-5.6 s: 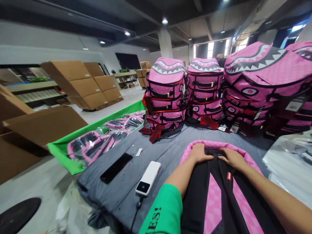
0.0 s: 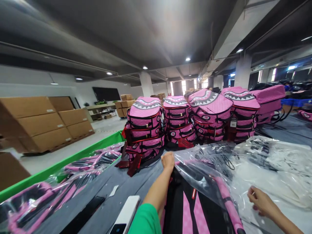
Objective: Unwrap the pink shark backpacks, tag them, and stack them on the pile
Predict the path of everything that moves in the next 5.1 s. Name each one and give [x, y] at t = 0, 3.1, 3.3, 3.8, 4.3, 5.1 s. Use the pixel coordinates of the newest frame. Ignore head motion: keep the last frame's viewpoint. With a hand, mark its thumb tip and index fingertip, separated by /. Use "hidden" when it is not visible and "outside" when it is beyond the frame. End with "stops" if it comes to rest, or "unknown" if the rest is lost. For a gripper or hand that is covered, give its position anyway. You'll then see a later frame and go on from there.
clear plastic bag: [212, 175] [194, 211] [194, 209] [196, 210] [196, 209] [198, 211]
left hand: [177, 152]/[175, 153] outside outside outside outside outside
right hand: [246, 192]/[249, 198] [242, 233]/[243, 231] outside outside outside outside

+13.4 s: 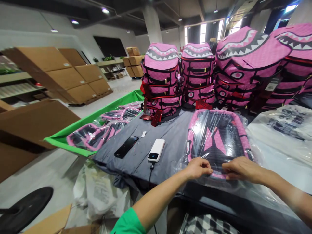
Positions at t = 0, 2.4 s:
left hand: [212, 173]/[209, 174] [195, 165]/[193, 164]
right hand: [225, 174]/[233, 173] [199, 172]/[206, 176]

